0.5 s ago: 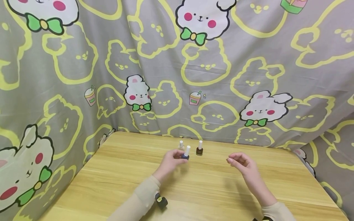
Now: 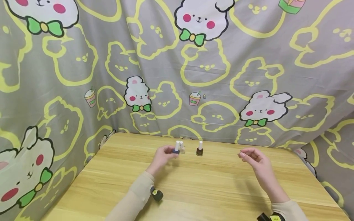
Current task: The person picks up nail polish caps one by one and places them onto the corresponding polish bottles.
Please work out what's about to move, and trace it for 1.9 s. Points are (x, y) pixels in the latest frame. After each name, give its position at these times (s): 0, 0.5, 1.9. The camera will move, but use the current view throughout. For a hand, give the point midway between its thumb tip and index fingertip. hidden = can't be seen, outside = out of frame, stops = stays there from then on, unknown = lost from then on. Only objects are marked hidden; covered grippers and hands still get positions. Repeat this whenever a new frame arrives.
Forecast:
blue nail polish bottle with white cap: (176, 149) (171, 146) (166, 146)
left hand: (177, 153) (171, 151) (166, 148)
right hand: (242, 154) (247, 152) (237, 161)

